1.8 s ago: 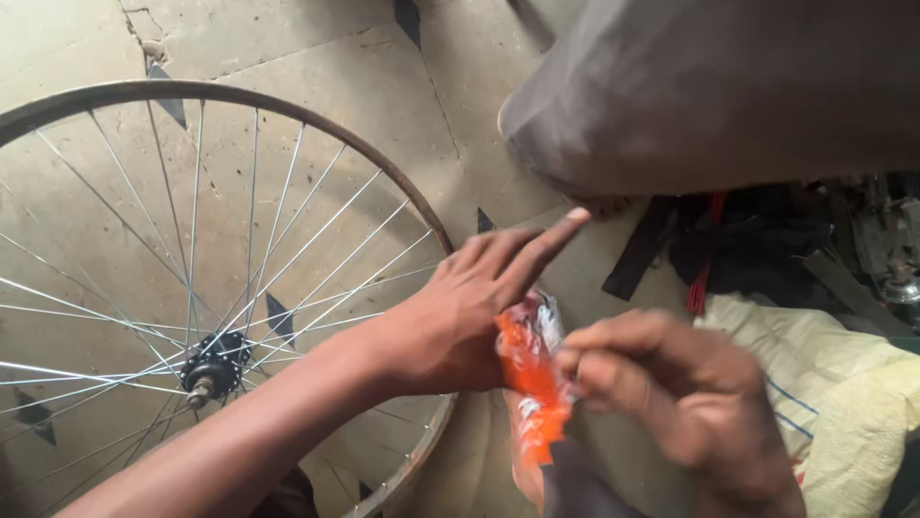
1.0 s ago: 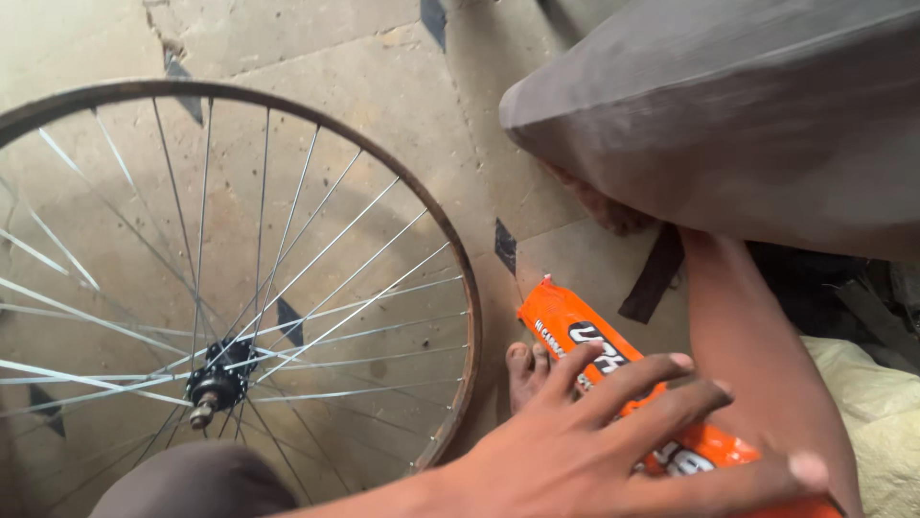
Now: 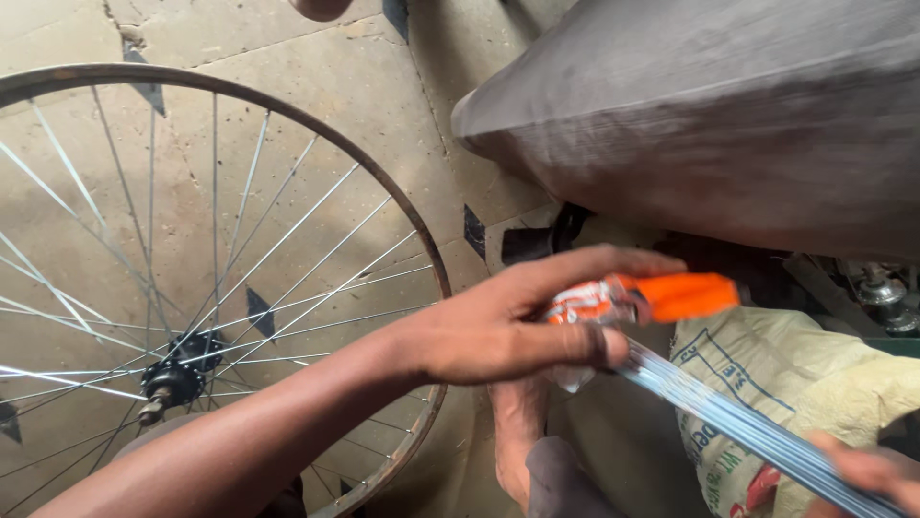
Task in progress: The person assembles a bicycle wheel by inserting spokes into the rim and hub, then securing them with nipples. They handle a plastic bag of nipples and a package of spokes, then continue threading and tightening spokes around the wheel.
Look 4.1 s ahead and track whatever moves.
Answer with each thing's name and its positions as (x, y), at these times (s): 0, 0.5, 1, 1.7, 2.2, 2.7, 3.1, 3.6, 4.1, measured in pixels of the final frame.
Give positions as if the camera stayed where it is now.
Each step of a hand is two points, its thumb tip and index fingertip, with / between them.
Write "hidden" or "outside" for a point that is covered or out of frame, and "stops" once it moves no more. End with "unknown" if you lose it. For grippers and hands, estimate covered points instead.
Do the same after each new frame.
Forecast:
orange plastic spoke packet: (618, 302) (603, 337) (639, 338) (640, 313) (638, 306) (634, 300) (639, 281) (639, 323) (597, 414)
bundle of steel spokes: (747, 429) (697, 448) (784, 460) (728, 414) (654, 425) (687, 353) (741, 401) (773, 395) (576, 493)
left hand: (623, 353)/(667, 268) (618, 385)/(677, 325) (665, 384)/(714, 341) (656, 351)/(684, 327) (648, 334)/(704, 281) (628, 329)/(681, 299) (634, 323)/(675, 248) (627, 355)/(664, 306) (556, 445)/(624, 399)
right hand: (805, 478)/(810, 430) outside/(807, 472) (738, 459)/(771, 385) (707, 426)/(747, 341) (658, 430)/(688, 368) (666, 389)/(718, 346) (719, 402)/(779, 365) (737, 412)/(730, 365) (650, 427)/(643, 376)

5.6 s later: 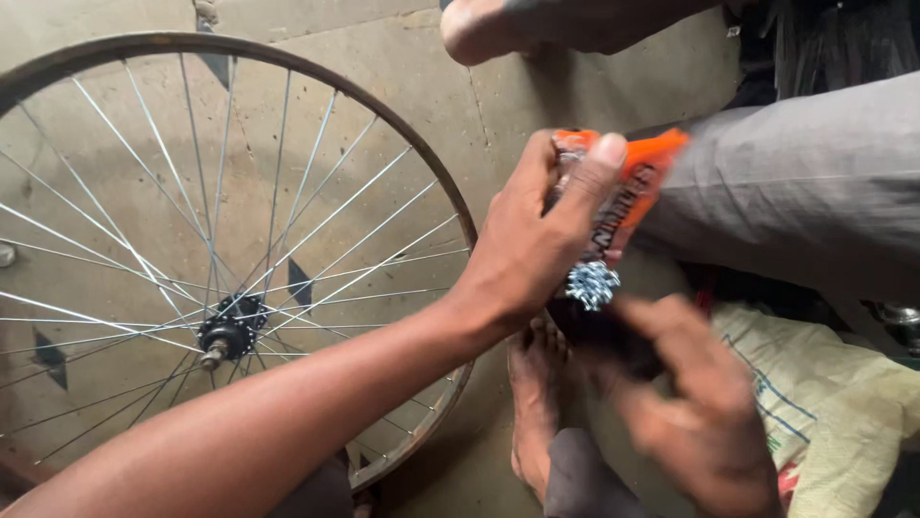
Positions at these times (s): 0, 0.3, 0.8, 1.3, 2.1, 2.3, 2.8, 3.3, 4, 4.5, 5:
orange plastic spoke packet: (611, 194) (646, 233) (631, 262) (680, 255) (678, 298) (696, 310) (664, 306) (689, 386) (616, 308) (585, 337) (538, 371)
black rubber tube strip: (604, 334) (614, 341) (663, 343) (564, 271) stops
left hand: (602, 153)/(591, 157) (677, 263)/(665, 179) (646, 278)/(648, 237) (668, 247)/(696, 225) (627, 315)/(638, 268) (630, 337)/(646, 294) (658, 309)/(660, 267) (681, 380)/(693, 324) (639, 315)/(616, 302) (645, 384)/(607, 305) (588, 419)/(555, 319)
right hand: (600, 363)/(615, 312) (635, 286)/(636, 271) (780, 343)/(811, 316) (614, 332)/(631, 298) (721, 314)/(726, 303) (764, 346)/(753, 320) (697, 364)/(702, 325) (738, 377)/(716, 354) (627, 317)/(623, 293) (610, 362)/(614, 340) (457, 293)/(455, 275)

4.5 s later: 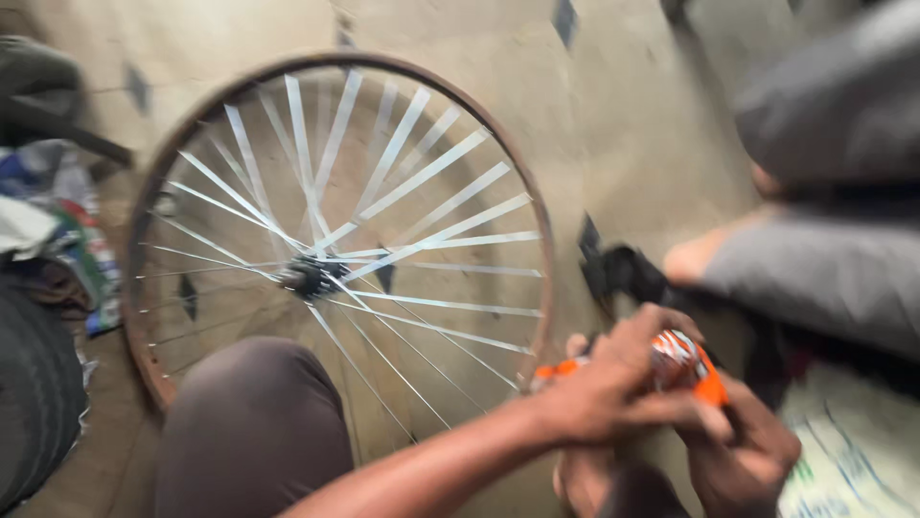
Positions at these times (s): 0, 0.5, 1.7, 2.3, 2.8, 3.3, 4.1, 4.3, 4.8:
orange plastic spoke packet: (661, 363) (659, 370) (265, 409) (271, 292) (473, 282) (426, 332) (574, 338) (536, 335) (479, 303)
thin rubber band: hidden hidden (178, 191) (225, 176) (353, 135) (444, 196) (677, 350) (701, 318) (701, 255)
left hand: (720, 423)/(690, 336) (654, 439)/(634, 338) (35, 439)/outside (62, 241)/(65, 210) (378, 263)/(353, 158) (475, 300)/(445, 255) (562, 403)/(637, 367) (537, 419)/(616, 325) (448, 304)/(465, 275)
right hand: (683, 394)/(692, 372) (541, 295)/(542, 279) (187, 193)/(187, 169) outside (373, 150)/(354, 121) (658, 442)/(689, 291) (640, 425)/(694, 264) (691, 422)/(733, 258) (710, 375)/(768, 265)

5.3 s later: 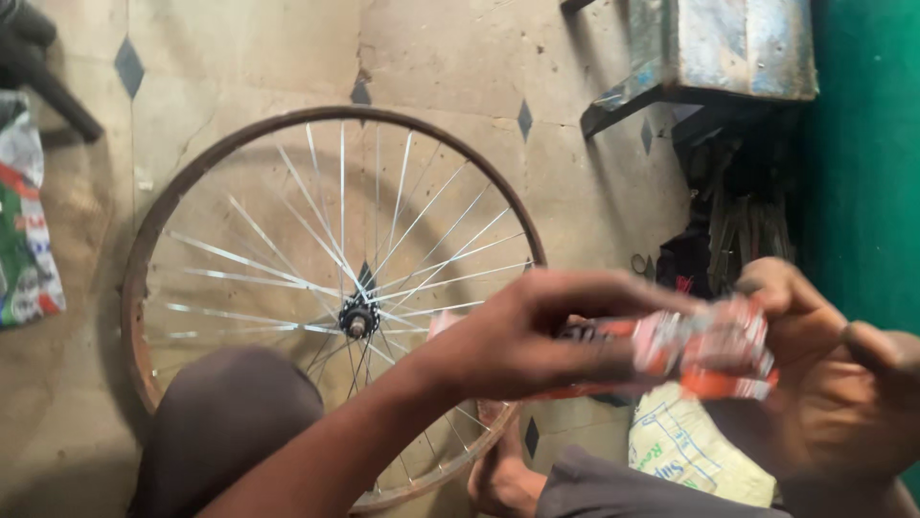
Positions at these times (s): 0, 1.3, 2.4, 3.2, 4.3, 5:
rusty spoked bicycle wheel: (356, 315) (356, 315) (354, 209) (399, 88) hidden (379, 60)
orange plastic spoke packet: (618, 342) (624, 329) (630, 316) (630, 316) hidden hidden
worn metal stool: (726, 58) (726, 58) (726, 58) outside (652, 162) (594, 241)
left hand: (639, 361)/(679, 320) (513, 213)/(515, 179) outside (195, 132)/(76, 136) unknown
right hand: (875, 340)/(781, 339) (606, 347)/(610, 320) outside (634, 79)/outside (679, 88)/(678, 70) (637, 83)/(632, 74)

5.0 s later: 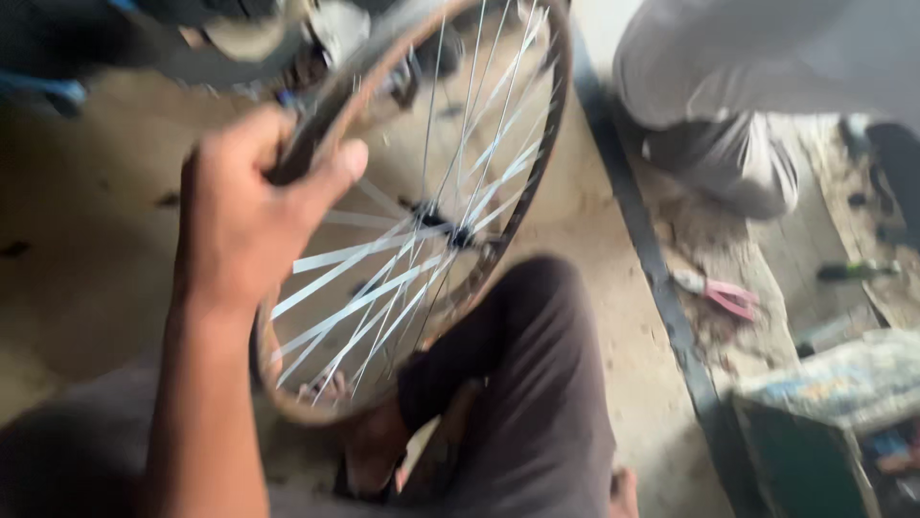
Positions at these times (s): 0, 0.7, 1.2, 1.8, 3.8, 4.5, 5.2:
rusty spoked bicycle wheel: (440, 226) (365, 268) (337, 264) (294, 259) (356, 209) (347, 204) (333, 240)
left hand: (366, 143)/(314, 170) (328, 147)/(278, 122) unknown
right hand: (618, 450)/(630, 446) (648, 441)/(653, 437) (679, 386)/(670, 360) (347, 342)/(349, 317) outside outside outside

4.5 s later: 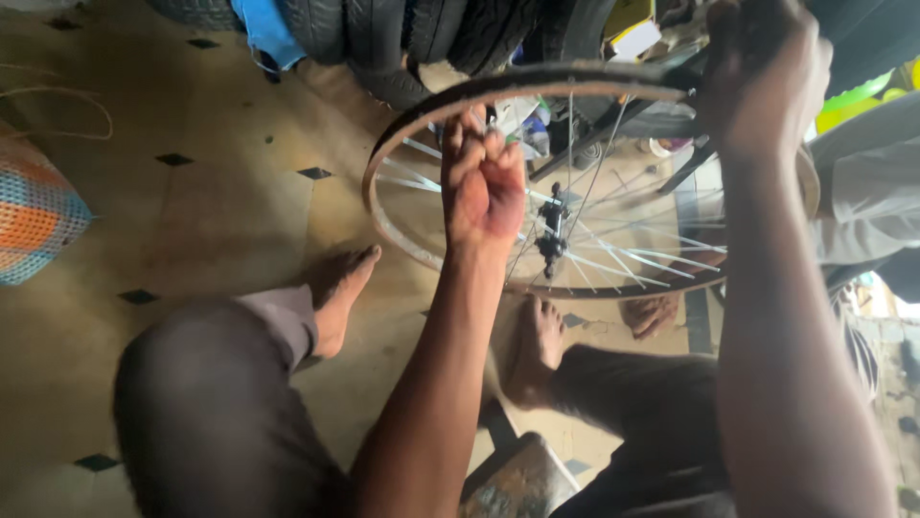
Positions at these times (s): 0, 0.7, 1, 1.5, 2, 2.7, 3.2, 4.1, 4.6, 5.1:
rusty spoked bicycle wheel: (552, 227) (545, 248) (552, 229) (554, 222) (564, 212) (572, 215) (575, 210) (324, 470) (349, 377) (369, 368)
left hand: (474, 148)/(456, 130) (434, 142)/(441, 104) (454, 99)/(458, 70) (449, 92)/(464, 89) (463, 95)/(470, 58) (464, 105)/(472, 94) (462, 114)/(460, 79) (554, 373)/(565, 312) outside/(579, 493) (583, 503)/(578, 496)
right hand: (730, 30)/(745, 41) (711, 48)/(712, 65) (706, 23)/(712, 28) (706, 21)/(717, 30) (715, 25)/(712, 39) (717, 28)/(713, 60) (695, 29)/(686, 70) (808, 26)/(601, 172) (614, 286)/(592, 293) (627, 300)/(605, 305)

